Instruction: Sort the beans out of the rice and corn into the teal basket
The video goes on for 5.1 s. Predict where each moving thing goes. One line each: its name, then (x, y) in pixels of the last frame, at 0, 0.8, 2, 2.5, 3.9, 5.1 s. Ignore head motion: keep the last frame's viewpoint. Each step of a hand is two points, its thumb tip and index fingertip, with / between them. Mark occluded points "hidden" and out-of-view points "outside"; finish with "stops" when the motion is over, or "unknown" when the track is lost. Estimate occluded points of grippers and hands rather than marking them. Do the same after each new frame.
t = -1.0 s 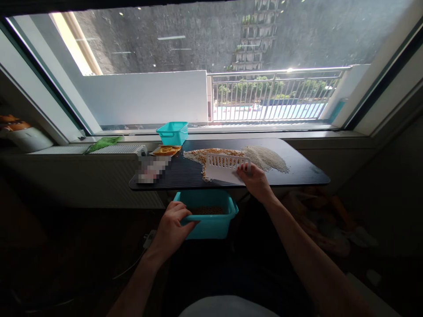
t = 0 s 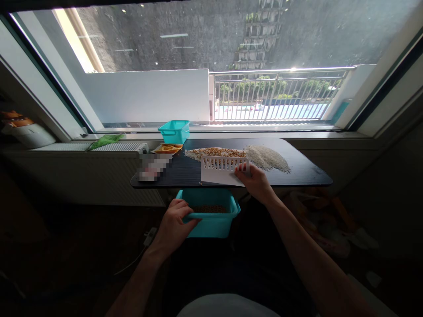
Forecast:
teal plastic basket: (208, 214) (208, 214) (218, 217) stops
white slotted plastic scraper: (224, 170) (227, 170) (240, 162) (240, 164) (244, 170) (246, 168)
left hand: (198, 216)/(196, 219) (198, 216)/(196, 220) (207, 218)/(205, 222) (208, 218)/(206, 222) (209, 216)/(208, 219) (210, 216)/(209, 219)
right hand: (232, 169)/(238, 173) (236, 169)/(241, 172) (248, 161)/(253, 165) (248, 164)/(252, 167) (256, 170)/(258, 172) (256, 167)/(261, 170)

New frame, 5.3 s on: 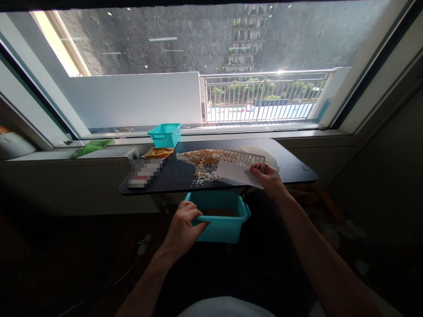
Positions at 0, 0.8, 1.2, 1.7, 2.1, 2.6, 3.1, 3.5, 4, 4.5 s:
teal plastic basket: (217, 217) (217, 217) (217, 217) (216, 217) (215, 216) (213, 216) (212, 216) (209, 216) stops
white slotted plastic scraper: (241, 167) (235, 172) (233, 171) (231, 167) (229, 165) (231, 168) (230, 173) (223, 170) (229, 172) (227, 163)
left hand: (205, 218)/(204, 222) (205, 218)/(204, 222) (205, 218)/(204, 222) (205, 218)/(204, 221) (203, 217)/(202, 221) (202, 216)/(201, 220) (201, 216)/(200, 220) (198, 217)/(197, 221) stops
right hand: (248, 166)/(253, 169) (244, 171)/(249, 173) (241, 169)/(246, 172) (238, 164)/(244, 167) (236, 162)/(241, 165) (239, 165)/(245, 168) (238, 170)/(243, 173) (230, 168)/(237, 172) (239, 170)/(244, 172) (233, 162)/(238, 165)

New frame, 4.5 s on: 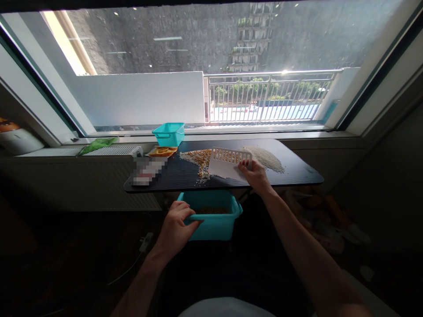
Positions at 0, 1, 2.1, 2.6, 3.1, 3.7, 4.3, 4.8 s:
teal plastic basket: (210, 216) (210, 216) (209, 215) (210, 215) (180, 214) (170, 214) (203, 215) (209, 216)
white slotted plastic scraper: (229, 164) (229, 168) (230, 171) (227, 174) (208, 168) (189, 171) (214, 179) (229, 170)
left hand: (199, 216)/(197, 220) (199, 216)/(197, 219) (199, 215)/(197, 220) (199, 216)/(197, 219) (173, 215)/(169, 219) (163, 219)/(160, 221) (194, 216)/(192, 220) (199, 216)/(197, 220)
right hand: (236, 163)/(240, 165) (236, 166)/(243, 169) (238, 170)/(245, 172) (236, 171)/(242, 174) (217, 166)/(223, 169) (200, 170)/(204, 173) (223, 178)/(224, 180) (237, 169)/(239, 170)

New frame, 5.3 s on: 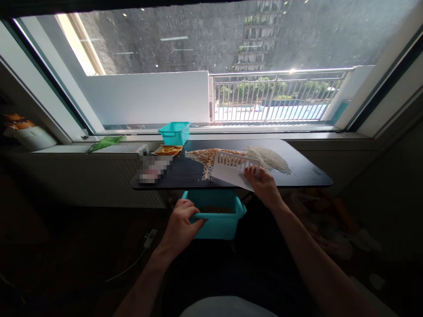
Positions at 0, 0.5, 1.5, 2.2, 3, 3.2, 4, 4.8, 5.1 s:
teal plastic basket: (213, 215) (214, 215) (208, 213) (206, 214) (207, 213) (206, 213) (191, 213) (207, 215) (208, 218)
white slotted plastic scraper: (235, 170) (232, 171) (225, 169) (214, 176) (223, 165) (217, 166) (200, 175) (242, 164) (212, 175)
left hand: (203, 215)/(202, 219) (203, 215)/(202, 219) (199, 213)/(197, 217) (197, 214)/(195, 217) (197, 213)/(195, 216) (197, 213)/(195, 216) (182, 213)/(179, 216) (198, 216)/(197, 219) (200, 220)/(198, 221)
right hand: (242, 170)/(244, 172) (242, 172)/(243, 175) (232, 168)/(234, 170) (224, 174)/(228, 177) (229, 163)/(231, 164) (223, 164)/(225, 165) (209, 176)/(212, 178) (247, 163)/(249, 164) (221, 179)/(217, 177)

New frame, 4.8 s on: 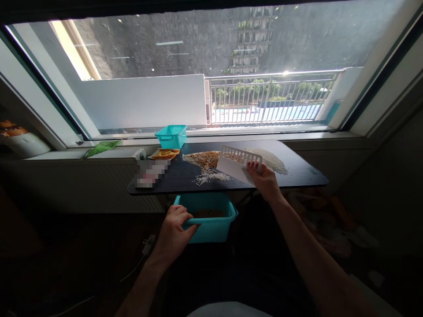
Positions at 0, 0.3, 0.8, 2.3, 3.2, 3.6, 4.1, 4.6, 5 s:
teal plastic basket: (206, 218) (206, 221) (205, 223) (223, 219) (215, 213) (220, 215) (214, 214) stops
white slotted plastic scraper: (239, 166) (209, 178) (207, 187) (254, 170) (231, 162) (230, 161) (235, 165) (233, 169) (227, 170)
left hand: (196, 220)/(195, 223) (198, 224)/(197, 225) (199, 226)/(197, 230) (213, 220)/(208, 226) (207, 218)/(204, 223) (208, 220)/(207, 222) (204, 220)/(203, 219) stops
right hand: (244, 165)/(246, 166) (219, 182)/(215, 179) (222, 196)/(210, 190) (263, 171)/(262, 171) (237, 160)/(240, 161) (236, 160)/(238, 161) (242, 164)/(244, 166) (240, 169)/(241, 172) (234, 169)/(237, 174)

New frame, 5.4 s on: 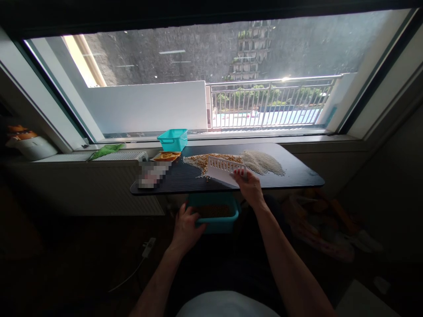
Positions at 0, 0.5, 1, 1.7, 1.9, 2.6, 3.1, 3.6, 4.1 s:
teal plastic basket: (213, 214) (213, 214) (212, 214) (207, 215) (202, 215) (204, 216) stops
white slotted plastic scraper: (225, 171) (225, 170) (213, 178) (199, 178) (197, 182) (230, 177) (236, 175) (220, 163) (220, 166)
left hand: (204, 220)/(203, 222) (203, 221)/(202, 222) (201, 222)/(201, 223) (196, 223)/(197, 223) (191, 225)/(192, 223) (192, 225)/(191, 218) (196, 226)/(196, 229) stops
right hand: (232, 171)/(235, 176) (232, 172)/(234, 175) (223, 177)/(228, 183) (210, 176)/(214, 181) (208, 178)/(210, 182) (239, 180)/(240, 180) (244, 180)/(242, 177) (227, 164)/(228, 164) (228, 166)/(229, 168)

